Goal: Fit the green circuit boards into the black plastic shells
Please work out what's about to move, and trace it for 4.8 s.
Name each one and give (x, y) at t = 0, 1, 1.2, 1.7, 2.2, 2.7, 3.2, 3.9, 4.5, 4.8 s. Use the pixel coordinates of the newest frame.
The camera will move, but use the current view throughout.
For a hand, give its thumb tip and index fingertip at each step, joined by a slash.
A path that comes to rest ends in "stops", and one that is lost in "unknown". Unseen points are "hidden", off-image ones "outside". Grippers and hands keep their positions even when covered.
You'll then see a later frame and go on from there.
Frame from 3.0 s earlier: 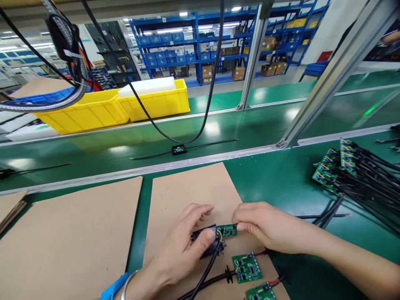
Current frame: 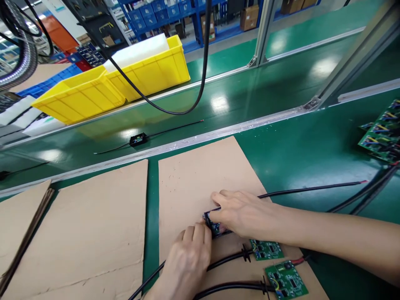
green circuit board with cables: (214, 225) (223, 218) (225, 218) (224, 220) (226, 220) (228, 217) (225, 217) (230, 216) (230, 215) (219, 212)
black plastic shell: (214, 227) (223, 219) (225, 220) (225, 220) (226, 220) (227, 218) (224, 218) (227, 216) (229, 217) (219, 213)
left hand: (197, 234)/(204, 226) (215, 243)/(234, 226) (217, 238)/(230, 231) (216, 237)/(229, 237) (214, 238)/(228, 235) (211, 237)/(226, 227) (213, 236)/(223, 240) (214, 242)/(230, 226) (219, 240)/(233, 221) (206, 221)/(210, 192)
right hand: (220, 219)/(223, 223) (236, 239)/(229, 214) (236, 233)/(227, 217) (253, 207)/(243, 211) (239, 219)/(243, 224) (238, 224)/(247, 229) (236, 220)/(245, 226) (237, 222)/(242, 226) (241, 213)/(250, 222) (238, 201)/(238, 202)

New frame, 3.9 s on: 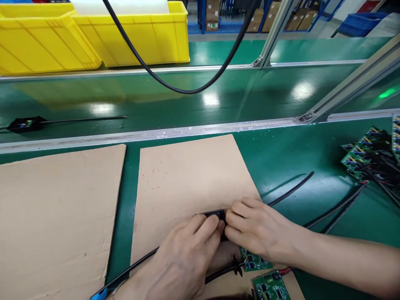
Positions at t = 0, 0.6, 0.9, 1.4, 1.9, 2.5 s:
green circuit board with cables: (221, 223) (222, 223) (212, 221) (218, 201) stops
black plastic shell: (218, 223) (220, 225) (212, 221) (218, 202) stops
left hand: (201, 253)/(220, 234) (207, 252)/(223, 229) (196, 229)/(205, 196) (214, 218)/(221, 188) (216, 220)/(223, 216) (212, 221)/(225, 207)
right hand: (230, 231)/(234, 235) (235, 221)/(243, 231) (235, 209)/(233, 209) (228, 196)/(220, 191) (227, 201)/(222, 195) (244, 202)/(233, 193)

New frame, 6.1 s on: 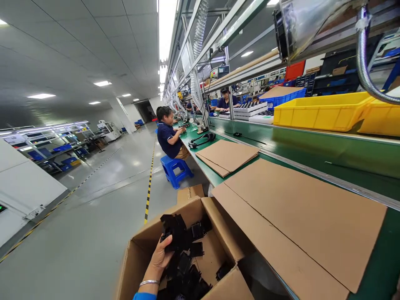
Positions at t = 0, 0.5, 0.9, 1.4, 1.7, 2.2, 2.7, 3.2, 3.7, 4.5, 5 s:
left hand: (173, 231)/(176, 229) (171, 244)/(176, 244) (171, 236)/(176, 237) (182, 262)/(184, 251) (183, 262)/(184, 258) outside outside outside outside outside outside

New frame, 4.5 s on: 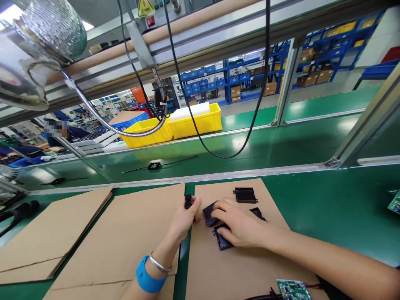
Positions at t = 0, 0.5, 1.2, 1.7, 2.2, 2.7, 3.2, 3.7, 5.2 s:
green circuit board with cables: (294, 291) (294, 291) (294, 291) (262, 261) (250, 252) (255, 262) (255, 267) (252, 268) (250, 265)
black plastic shell: (224, 238) (224, 238) (235, 237) (240, 242) (237, 244) (252, 261) stops
black plastic shell: (189, 203) (165, 221) (150, 227) stops
left hand: (200, 196)/(197, 200) (156, 200)/(175, 200) (229, 255)/(234, 247) (263, 266)/(264, 272) (242, 268)/(232, 231) (251, 282)/(250, 242) (252, 284)/(252, 252) (243, 281)/(246, 249) (230, 265)/(239, 255)
right hand: (222, 228)/(216, 221) (208, 215)/(209, 207) (278, 247)/(275, 243) (281, 259)/(270, 250) (262, 246)/(258, 248) (265, 254)/(266, 260) (266, 264)/(258, 260) (261, 266)/(260, 267) (255, 280)/(255, 269)

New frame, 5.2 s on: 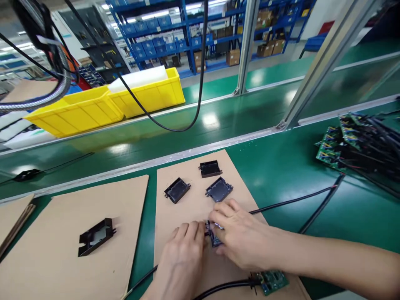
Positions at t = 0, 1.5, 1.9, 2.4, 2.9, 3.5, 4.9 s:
green circuit board with cables: (216, 233) (227, 222) (233, 225) (235, 226) (219, 235) (205, 199) (163, 143)
green circuit board with cables: (273, 281) (273, 281) (273, 281) (273, 281) (273, 281) (273, 281) (218, 236)
black plastic shell: (216, 234) (228, 224) (233, 226) (236, 227) (219, 235) (205, 201) (164, 143)
black plastic shell: (219, 190) (219, 190) (219, 190) (219, 190) (219, 190) (219, 190) (219, 214)
left hand: (198, 240)/(206, 228) (223, 247)/(234, 225) (221, 246)/(232, 224) (229, 253)/(235, 230) (205, 245)/(209, 237) (180, 202)/(186, 199) (221, 233)/(225, 236)
right hand: (220, 246)/(220, 236) (253, 223)/(245, 225) (247, 223)/(241, 223) (244, 224)/(244, 230) (227, 250)/(219, 238) (252, 185)/(236, 178) (241, 241)/(233, 227)

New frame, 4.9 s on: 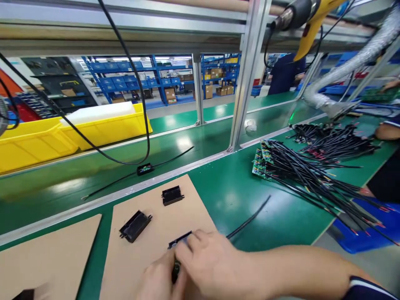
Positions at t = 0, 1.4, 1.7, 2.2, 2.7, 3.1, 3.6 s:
green circuit board with cables: (177, 268) (180, 262) (182, 260) (184, 259) (184, 259) (177, 260) (189, 251)
black plastic shell: (181, 243) (186, 260) (187, 264) (185, 265) (187, 261) (181, 263) (194, 255)
left hand: (179, 263)/(184, 266) (182, 278)/(181, 247) (155, 277)/(173, 262) (158, 284)/(173, 260) (170, 276)/(175, 267) (171, 277)/(176, 264) (177, 277)/(186, 259)
right hand: (194, 265)/(187, 252) (187, 258)/(187, 257) (189, 260)/(189, 258) (189, 258)/(189, 258) (189, 255)/(194, 256) (186, 274)/(184, 270) (199, 239)/(190, 235)

